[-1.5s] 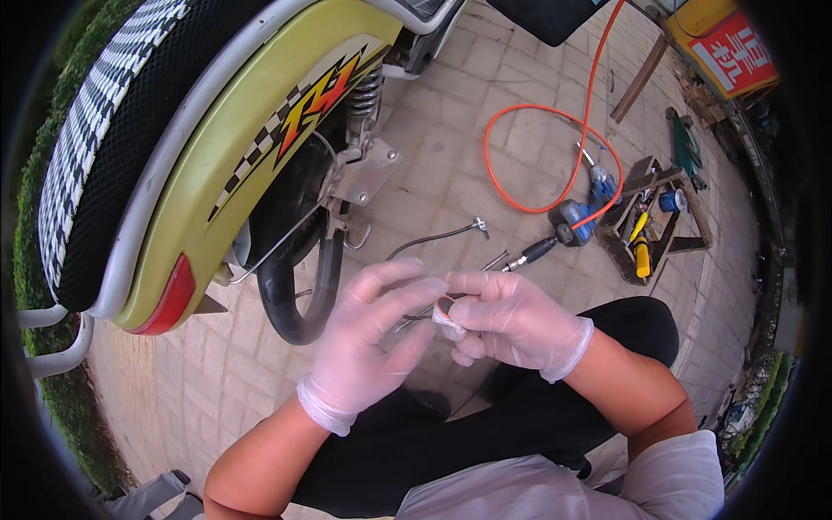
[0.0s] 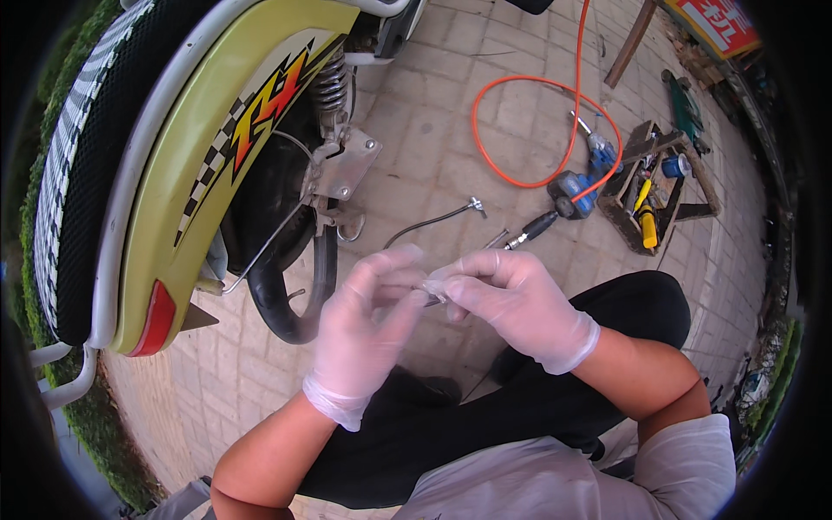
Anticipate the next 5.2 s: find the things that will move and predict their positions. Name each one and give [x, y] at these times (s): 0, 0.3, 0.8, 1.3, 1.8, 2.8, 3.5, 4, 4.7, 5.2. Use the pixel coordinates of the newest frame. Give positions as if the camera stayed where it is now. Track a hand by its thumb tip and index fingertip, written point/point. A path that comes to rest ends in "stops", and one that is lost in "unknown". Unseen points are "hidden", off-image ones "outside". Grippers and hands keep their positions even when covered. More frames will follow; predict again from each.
round orange tire patch: [434, 289] [452, 277] [430, 289] [428, 289] [452, 280] [476, 208] [458, 208] [300, 322] [365, 212] [368, 212]
silver foil patch backing: [432, 294] [463, 274] [437, 291] [434, 295] [432, 295] [415, 293] stops
black rubber inner tube: [281, 322] [281, 322] [281, 322] [281, 322] [281, 322] [281, 322] [321, 306] [297, 294] [307, 301] [305, 299]
left hand: [423, 297]/[411, 258] [435, 292]/[423, 266] [441, 309]/[445, 300] [439, 312]/[440, 312] [437, 314]/[436, 311] [311, 363]/[291, 372] [355, 305]/[347, 303] [364, 314]/[348, 298] [323, 302]/[333, 302] [342, 297]/[319, 298]
right hand: [453, 287]/[436, 283] [470, 283]/[462, 270] [452, 300]/[439, 288] [450, 298]/[436, 290] [475, 261]/[454, 268] [516, 193]/[478, 189] [490, 195]/[473, 189] [302, 287]/[305, 286] [382, 190]/[366, 190] [380, 185]/[368, 195]

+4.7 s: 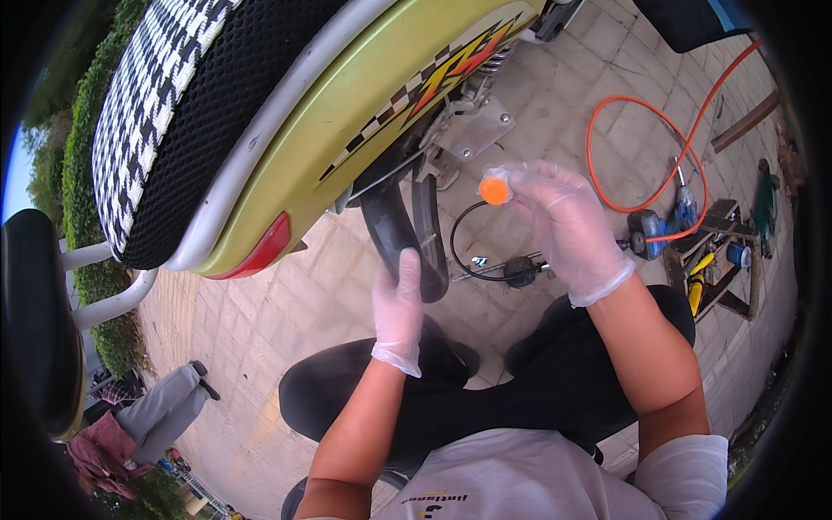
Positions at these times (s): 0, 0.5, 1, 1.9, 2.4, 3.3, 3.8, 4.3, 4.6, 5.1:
round orange tire patch: [494, 190] [501, 193] [486, 210] [435, 206] [421, 207] [413, 210] [411, 212] [409, 214] [403, 220] [400, 222]
left hand: [409, 251]/[411, 250] [426, 249]/[399, 241] [360, 250]/[386, 248] [440, 265]/[433, 244] [443, 264]/[431, 240] [446, 265]/[431, 236] stops
right hand: [520, 178]/[501, 169] [524, 176]/[504, 175] [507, 199]/[493, 192] [448, 200]/[441, 196] [436, 207]/[429, 197] [427, 210]/[421, 200] [425, 213]/[419, 203] [420, 220]/[413, 210] [420, 229]/[410, 222] [420, 237]/[407, 224]

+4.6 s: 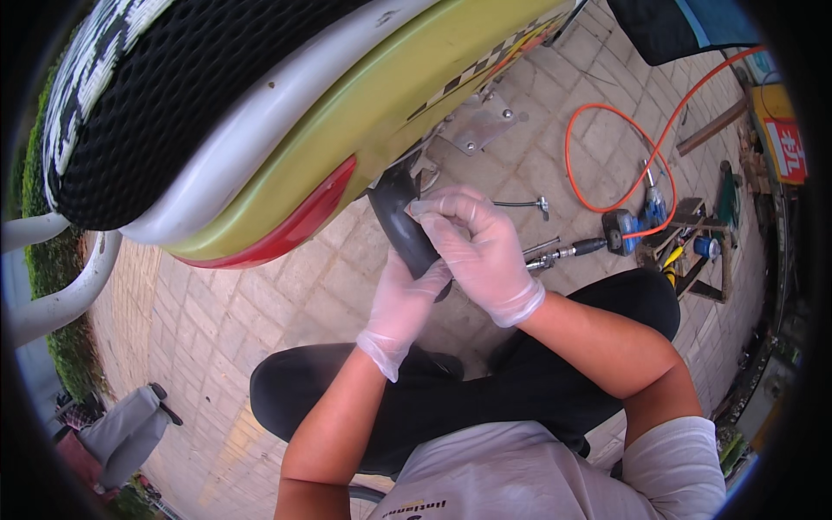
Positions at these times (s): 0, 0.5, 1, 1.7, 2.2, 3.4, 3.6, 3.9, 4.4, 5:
black rubber inner tube: [415, 250] [412, 249] [405, 244] [397, 226] [408, 242] [392, 269] [388, 262] [373, 264] [369, 264] [365, 260]
left hand: [448, 260]/[428, 229] [446, 263]/[427, 231] [450, 262]/[418, 222] [444, 264]/[414, 221] [425, 239]/[403, 216] [370, 209]/[375, 213] [363, 200]/[374, 212] [362, 199]/[361, 201] [356, 204]/[355, 211] [357, 200]/[354, 202]
right hand: [432, 222]/[420, 214] [431, 231]/[417, 217] [418, 237]/[412, 225] [411, 247]/[407, 227] [460, 229]/[461, 199] [592, 93]/[565, 96] [572, 151]/[556, 133] [688, 205]/[674, 200] [605, 182]/[602, 176] [549, 237]/[555, 232]

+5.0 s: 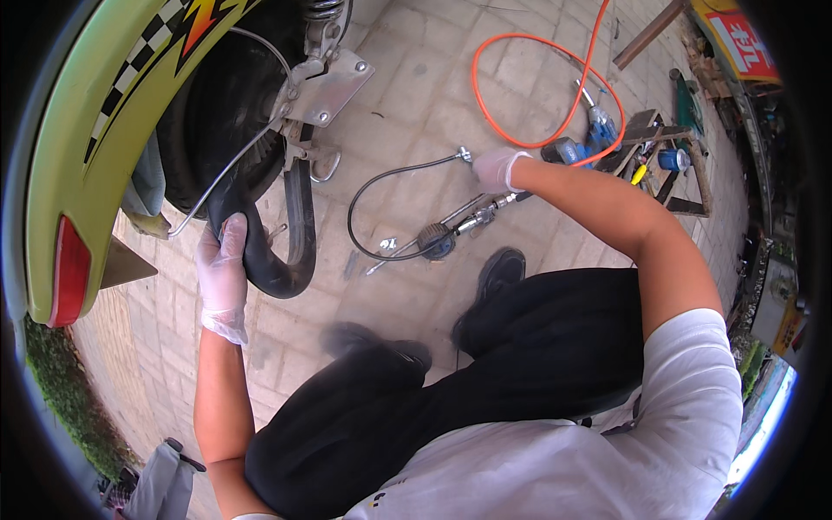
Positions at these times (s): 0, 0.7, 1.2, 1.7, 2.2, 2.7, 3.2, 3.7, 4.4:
black rubber inner tube: [264, 270] [261, 268] [264, 270] [272, 278] [279, 273] [282, 275] [285, 276] [285, 276] [273, 274]
tire inflator gauge with black hose: [452, 233] [452, 233] [475, 269] [454, 269] stops
long thin metal rod: [426, 234] [426, 234] [426, 234] [429, 228] [406, 229] [404, 253] [400, 258] [404, 263] [410, 242]
left hand: [234, 212]/[241, 213] [239, 219]/[246, 217] [233, 217]/[246, 209] [237, 215]/[246, 217] [238, 211]/[258, 212] [233, 209]/[267, 215] [232, 210]/[268, 216] [231, 209]/[268, 216] [219, 217]/[252, 221]
right hand: [483, 188]/[491, 181] [458, 148]/[465, 155] [472, 246]/[481, 239] [410, 246]/[412, 242] [416, 219]/[415, 210] [390, 234]/[381, 226] [388, 238]/[381, 237] [387, 240]/[382, 238] [379, 242]/[368, 230]

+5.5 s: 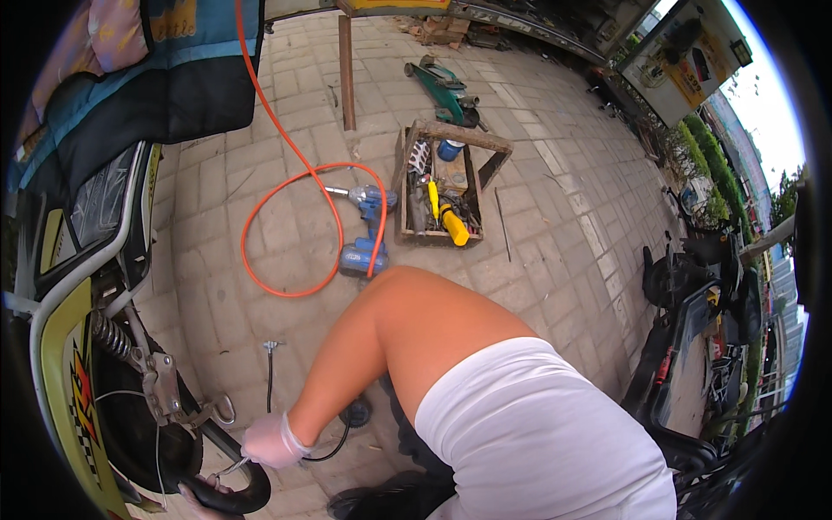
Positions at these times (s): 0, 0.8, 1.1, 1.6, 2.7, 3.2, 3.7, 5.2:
long thin metal rod: [238, 464] [287, 438] [285, 431] [292, 400] [285, 428] [286, 428] [287, 428] [251, 468]
right hand: [264, 460]/[265, 457] [270, 459]/[276, 457] [267, 451]/[261, 448] [267, 437]/[246, 437] [266, 449]/[262, 446] [265, 451]/[259, 449] [266, 449]/[260, 448] [265, 458]/[252, 455]

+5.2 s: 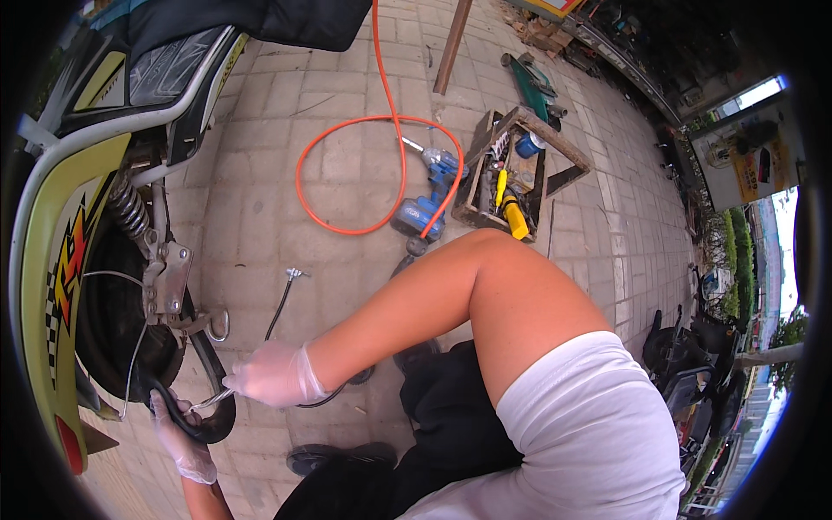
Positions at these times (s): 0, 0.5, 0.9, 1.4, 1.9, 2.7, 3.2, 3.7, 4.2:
black rubber inner tube: [200, 432] [198, 432] [200, 433] [211, 432] [212, 432] [199, 421] [189, 425] [191, 423] [221, 428]
long thin metal rod: [226, 394] [221, 400] [222, 400] [294, 354] [296, 352] [348, 316] [369, 317] stops
left hand: [151, 389]/[165, 394] [150, 389]/[166, 395] [150, 389]/[167, 393] [156, 386]/[178, 393] [157, 385]/[178, 391] [157, 389]/[171, 386] [150, 401]/[152, 392] [160, 404]/[163, 397] [232, 440]/[233, 427]
right hand: [255, 390]/[240, 383] [249, 395]/[238, 386] [251, 396]/[238, 387] [262, 390]/[241, 384] [264, 387]/[246, 380] [325, 339]/[321, 332] [489, 194]/[483, 191] [494, 190]/[484, 171] [283, 349]/[272, 327]

